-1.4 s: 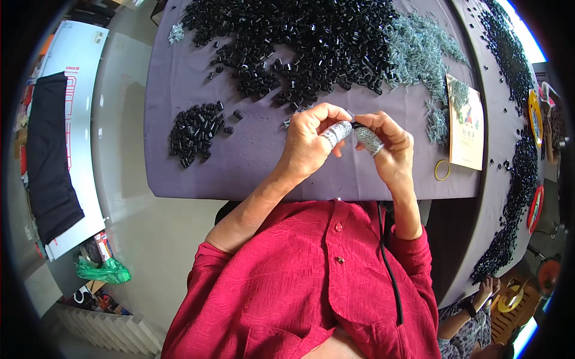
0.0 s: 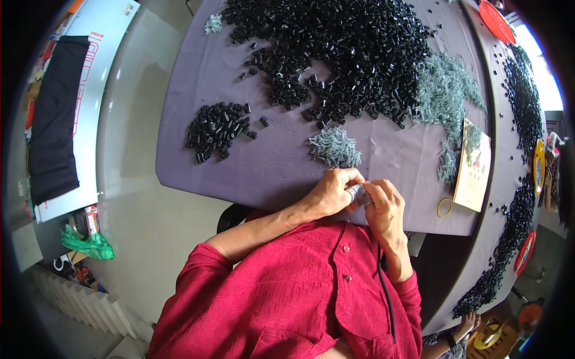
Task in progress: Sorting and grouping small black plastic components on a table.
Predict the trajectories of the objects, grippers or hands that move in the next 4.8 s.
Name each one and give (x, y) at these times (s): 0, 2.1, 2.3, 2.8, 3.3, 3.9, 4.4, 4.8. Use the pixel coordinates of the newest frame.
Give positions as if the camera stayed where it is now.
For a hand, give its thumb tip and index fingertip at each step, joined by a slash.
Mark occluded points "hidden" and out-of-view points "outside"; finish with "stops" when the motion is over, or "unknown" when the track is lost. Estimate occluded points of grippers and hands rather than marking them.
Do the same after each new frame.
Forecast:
left hand: (359, 188)/(363, 187) (361, 185)/(362, 185) (361, 184)/(360, 187) (364, 184)/(366, 182) (270, 142)/(269, 137) (277, 99)/(276, 96) (308, 68)/(309, 63) (318, 70)/(316, 65)
right hand: (372, 197)/(367, 184) (370, 194)/(369, 188) (370, 193)/(370, 191) (377, 190)/(374, 186) (384, 153)/(377, 141) (392, 156)/(390, 142) stops

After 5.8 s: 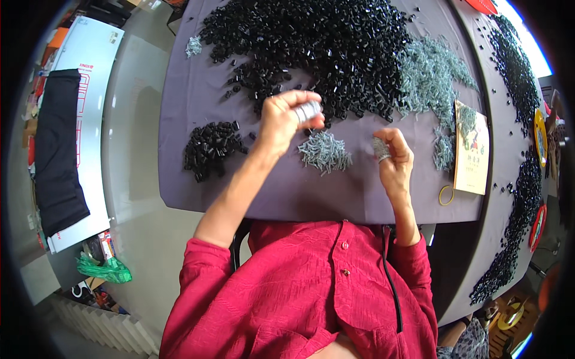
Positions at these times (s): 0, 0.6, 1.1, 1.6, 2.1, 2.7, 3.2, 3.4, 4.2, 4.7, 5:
small black plastic component: (321, 104) (338, 165) (330, 176) (294, 152) (297, 146) (327, 155) (343, 170) (351, 174) hidden hidden hidden
small black plastic component: hidden hidden hidden hidden (311, 130) (331, 153) (346, 171) (354, 174) hidden hidden hidden
left hand: (311, 104)/(318, 96) (330, 167)/(337, 160) (325, 178)/(331, 172) (288, 156)/(290, 147) (291, 151)/(295, 142) (318, 159)/(326, 151) (336, 172)/(343, 165) (348, 175)/(354, 169) (362, 178)/(363, 180) (354, 178)/(360, 172) (257, 161)/(257, 154)
right hand: (378, 152)/(373, 139) (349, 173)/(345, 163) (339, 185)/(339, 172) (315, 133)/(315, 132) (330, 138)/(314, 126) (342, 166)/(329, 151) (355, 178)/(350, 167) (364, 185)/(358, 170) (377, 189)/(370, 175) (373, 187)/(366, 176) (349, 179)/(340, 172)

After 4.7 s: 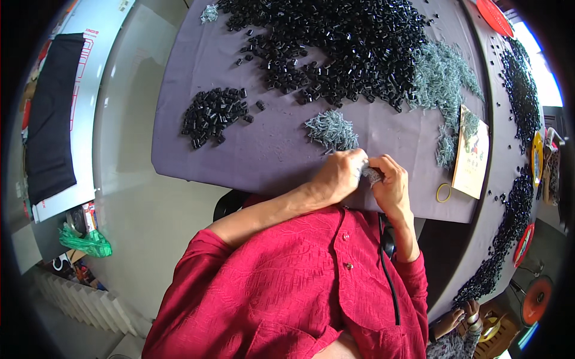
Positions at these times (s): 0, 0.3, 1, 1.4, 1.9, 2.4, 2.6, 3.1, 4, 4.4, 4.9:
left hand: (358, 162)/(364, 157) (260, 133)/(261, 125) (259, 113)/(258, 108) (290, 60)/(286, 52) (331, 73)/(331, 69) (284, 65)/(285, 58) (291, 63)/(295, 57) (293, 69)/(288, 61) (290, 66)/(292, 61) (280, 71)/(282, 66) (301, 74)/(302, 69)
right hand: (375, 174)/(370, 163) (353, 163)/(345, 153) (334, 156)/(326, 149) (357, 156)/(344, 135) (377, 150)/(372, 134) (377, 153)/(370, 134) (375, 151)/(368, 133) stops

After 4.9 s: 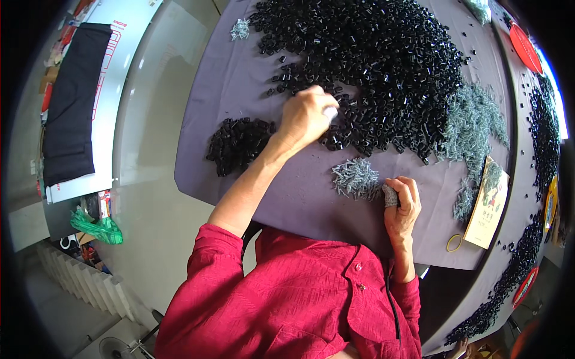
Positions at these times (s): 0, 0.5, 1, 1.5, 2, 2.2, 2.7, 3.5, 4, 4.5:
small black plastic component: hidden hidden hidden hidden hidden hidden hidden hidden (367, 149) (373, 200)
left hand: (333, 110)/(335, 104) (358, 106)/(365, 101) (298, 89)/(298, 84) (333, 81)/(333, 74) (316, 81)/(318, 76) (329, 72)/(330, 69) (312, 82)/(312, 77) (334, 84)/(335, 79) (358, 149)/(368, 144) (366, 201)/(376, 197)
right hand: (394, 196)/(391, 180) (395, 199)/(391, 180) (394, 198)/(390, 181) (394, 198)/(390, 180) (393, 198)/(390, 180) (394, 198)/(390, 180) (395, 199)/(390, 179) (393, 195)/(389, 179) (395, 195)/(396, 184) (379, 216)/(378, 204)

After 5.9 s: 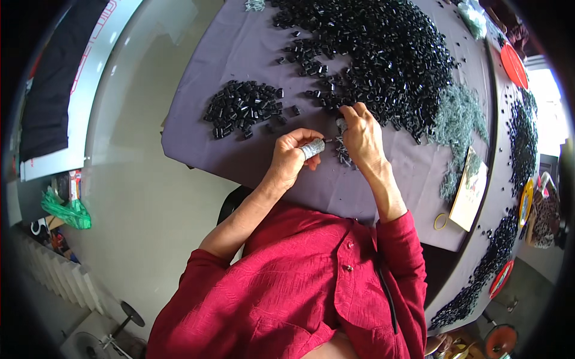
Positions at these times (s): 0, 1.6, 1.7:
small black plastic component: (323, 141) (365, 152) (367, 155)
left hand: (316, 143)/(322, 138) (358, 150)/(366, 146) (360, 153)/(368, 149)
right hand: (350, 121)/(343, 112) (370, 161)/(368, 150) (373, 165)/(371, 154)

